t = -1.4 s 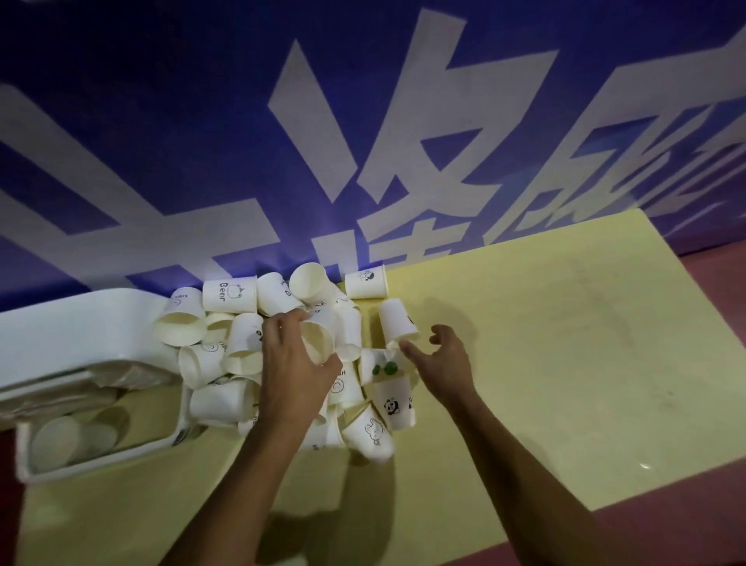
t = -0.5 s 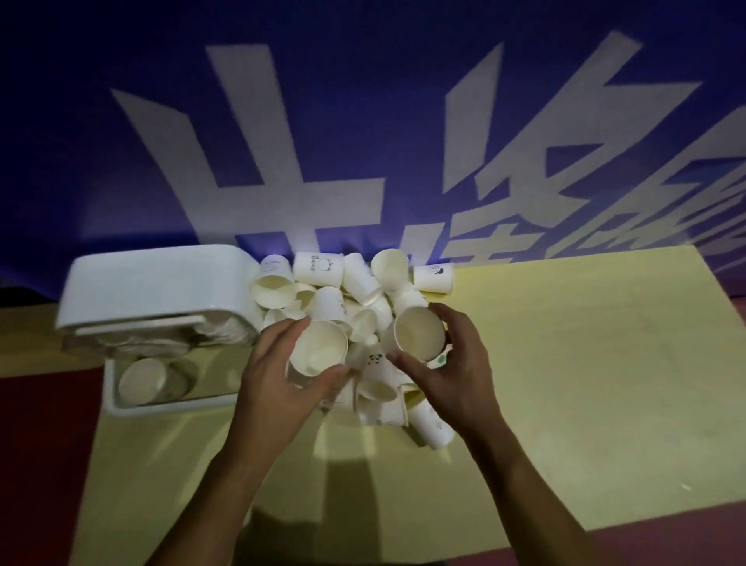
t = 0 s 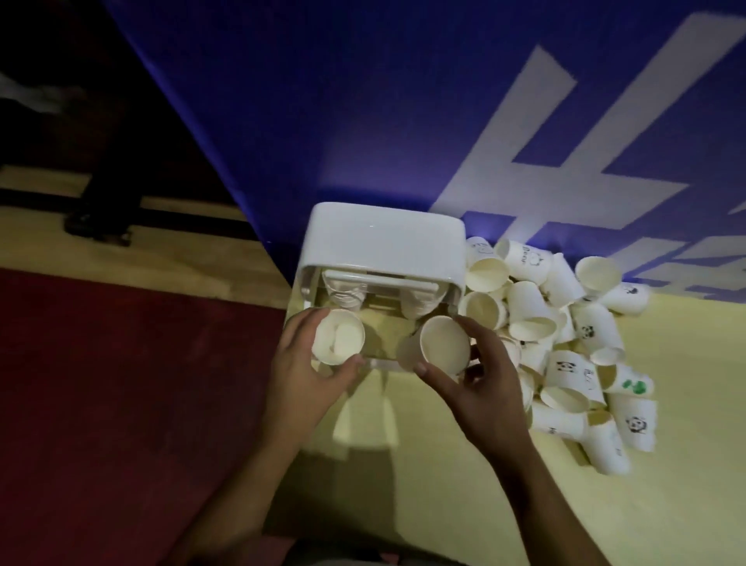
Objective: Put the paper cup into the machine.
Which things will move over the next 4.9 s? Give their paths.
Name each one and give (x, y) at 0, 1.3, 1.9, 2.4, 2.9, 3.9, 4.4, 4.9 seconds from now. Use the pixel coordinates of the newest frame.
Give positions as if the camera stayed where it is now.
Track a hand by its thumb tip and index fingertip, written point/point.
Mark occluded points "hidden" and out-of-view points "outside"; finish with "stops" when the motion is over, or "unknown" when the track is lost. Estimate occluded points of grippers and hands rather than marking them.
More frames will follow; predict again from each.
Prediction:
white paper cup: (439, 345) (347, 329) (343, 329) (344, 330) (344, 330) (344, 330) (344, 330) hidden
white paper cup: (598, 275) (598, 275) (598, 275) (598, 275) (608, 273) (645, 320) (513, 338) (329, 330)
white paper cup with small dark print: (627, 298) (627, 298) (627, 298) (627, 298) (627, 298) (712, 317) (618, 327) (420, 322)
left hand: (356, 361)/(330, 314) (318, 318)/(328, 305) (327, 331)/(329, 311) (593, 351)/(582, 312) (615, 294)/(596, 260) (668, 347)/(635, 295) (533, 365)/(514, 311) (349, 354)/(327, 309)
right hand: (419, 368)/(452, 319) (321, 348)/(353, 308) (355, 340)/(373, 313) (615, 409)/(609, 398) (714, 418)/(709, 411) (686, 335)/(730, 304) (594, 350)/(633, 299) (400, 346)/(437, 299)

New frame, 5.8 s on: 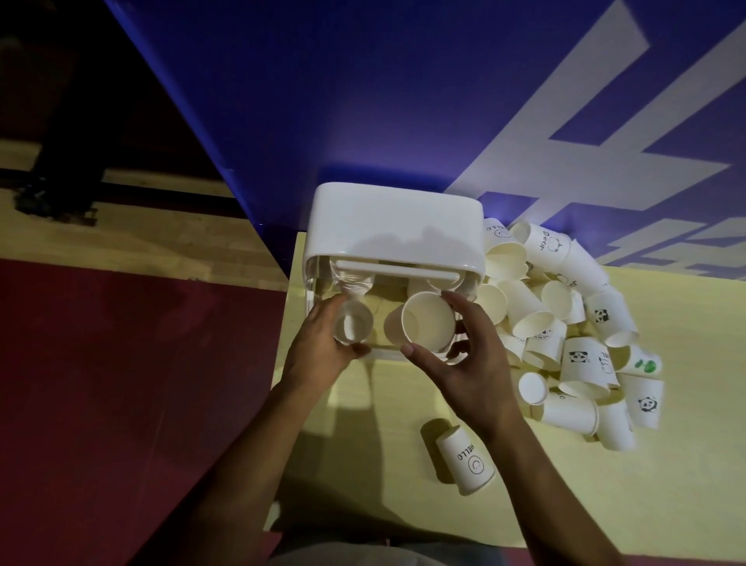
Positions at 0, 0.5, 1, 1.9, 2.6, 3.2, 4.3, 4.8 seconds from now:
white paper cup with small dark print: (424, 323) (355, 320) (350, 320) (360, 326) (360, 326) (360, 326) hidden hidden
paper cup with HELLO smiley: (465, 459) hidden hidden (539, 497) outside outside (346, 320) hidden
paper cup with panda print: (645, 400) (645, 400) (645, 400) (645, 400) (644, 397) (724, 390) (436, 319) (358, 318)
left hand: (372, 348)/(345, 294) (327, 309)/(339, 291) (328, 321)/(339, 301) (484, 485)/(509, 445) (684, 480)/(673, 422) (627, 440)/(598, 380) (371, 347)/(353, 291) (325, 317)/(326, 296)
right hand: (405, 347)/(440, 294) (333, 346)/(362, 294) (333, 344)/(357, 296) (613, 467)/(611, 452) (648, 388)/(663, 386) (706, 404)/(740, 377) (418, 347)/(454, 297) (343, 339)/(372, 294)

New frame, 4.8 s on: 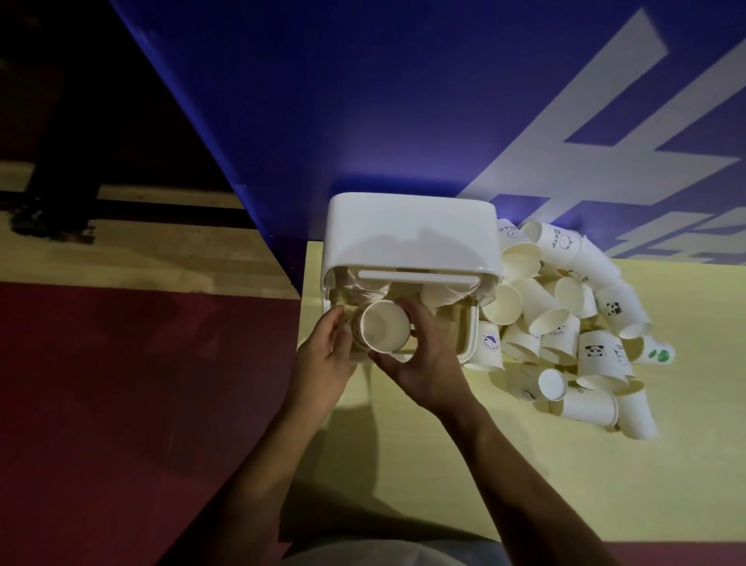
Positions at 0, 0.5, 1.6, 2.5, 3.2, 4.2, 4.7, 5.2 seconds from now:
paper cup with panda print: (622, 310) (622, 310) (627, 311) (636, 317) (592, 333) (360, 325) (369, 326) hidden
paper cup with green leaf print: (652, 351) (652, 351) (652, 351) (645, 349) (728, 343) (465, 342) (453, 335) (381, 325)
left hand: (347, 326)/(346, 305) (355, 334)/(356, 308) (688, 336)/(642, 301) (712, 333)/(679, 277) (673, 366)/(638, 305) (395, 361)/(357, 309) (390, 349)/(362, 301) (341, 320)/(342, 299)
right hand: (369, 349)/(394, 302) (371, 347)/(377, 298) (695, 398)/(687, 383) (647, 368)/(641, 324) (713, 364)/(744, 323) (447, 367)/(479, 321) (437, 362)/(470, 315) (365, 349)/(393, 300)

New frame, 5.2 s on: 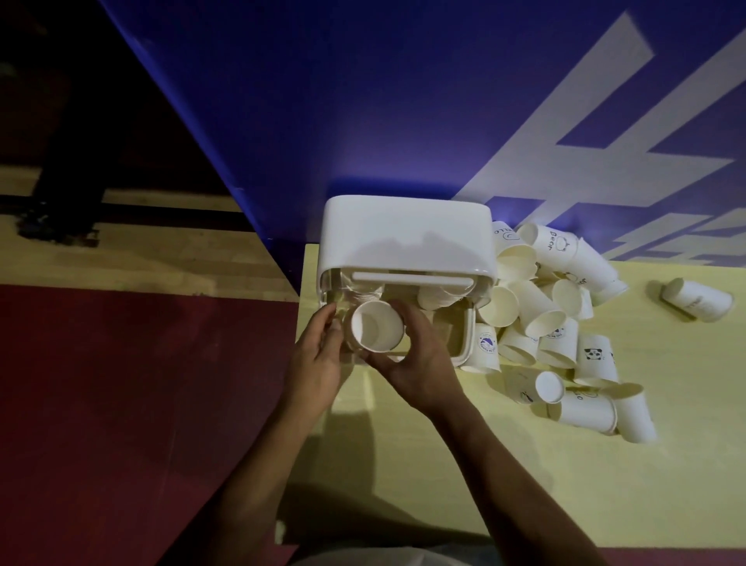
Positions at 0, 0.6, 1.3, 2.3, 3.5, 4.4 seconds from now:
paper cup with green leaf print: (375, 327) (361, 329) stops
paper cup with HELLO smiley: (697, 299) (697, 299) (697, 299) (709, 304) (589, 322) (380, 361)
white paper cup: (593, 265) (593, 265) (593, 265) (593, 265) (598, 261) (478, 342)
left hand: (335, 323)/(337, 301) (346, 336)/(347, 311) (438, 359)/(431, 331) (727, 324)/(732, 281) (650, 337)/(597, 295) (410, 394)/(374, 338)
right hand: (358, 352)/(387, 302) (362, 347)/(375, 301) (466, 371)/(472, 342) (745, 382)/(743, 369) (595, 283)/(607, 258) (455, 374)/(492, 311)

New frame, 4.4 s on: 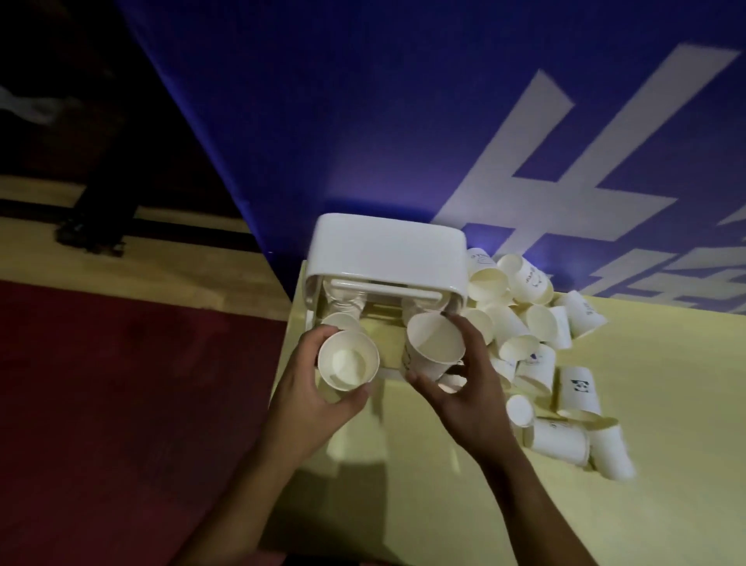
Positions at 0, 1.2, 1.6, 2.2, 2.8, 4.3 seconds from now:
paper cup with HELLO smiley: (347, 359) (323, 335) hidden hidden hidden hidden
white paper cup: (431, 342) (356, 324) (343, 319) (340, 332) stops
white paper cup with line drawing: (579, 313) (579, 313) (579, 313) (579, 313) (579, 313) (671, 333)
left hand: (369, 389)/(340, 334) (330, 357)/(319, 315) (307, 313)/(325, 303) (324, 336)/(328, 313) (399, 352)/(396, 331) (694, 362)/(670, 310)
right hand: (411, 372)/(448, 316) (337, 343)/(376, 301) (328, 340)/(364, 304) (330, 342)/(350, 307) (415, 361)/(430, 340) (634, 435)/(638, 408)

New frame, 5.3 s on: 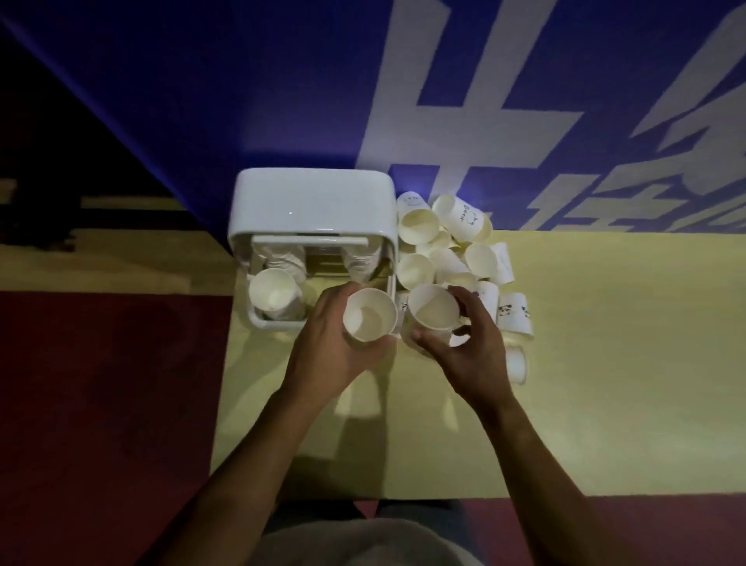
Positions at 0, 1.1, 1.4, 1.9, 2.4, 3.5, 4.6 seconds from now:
white paper cup with line drawing: (369, 315) (271, 290) hidden hidden hidden hidden hidden
paper cup with cartoon animal outline: (431, 313) (286, 274) (269, 284) stops
paper cup with Deer print: (459, 217) (459, 217) (459, 217) (459, 217) (459, 217) (468, 212) (447, 287)
paper cup with panda faces: (514, 314) (514, 314) (514, 314) (514, 314) (514, 314) (514, 314) (518, 296)
left hand: (392, 339)/(363, 289) (284, 312)/(256, 262) (231, 282)/(239, 262) (252, 295)/(259, 269) (269, 293)/(262, 271) (471, 229)/(481, 198) (465, 308)/(435, 269)
right hand: (414, 331)/(446, 291) (267, 295)/(300, 251) (241, 304)/(280, 262) (255, 304)/(281, 265) (306, 303)/(326, 278) (539, 304)/(547, 290) (539, 273)/(527, 266)

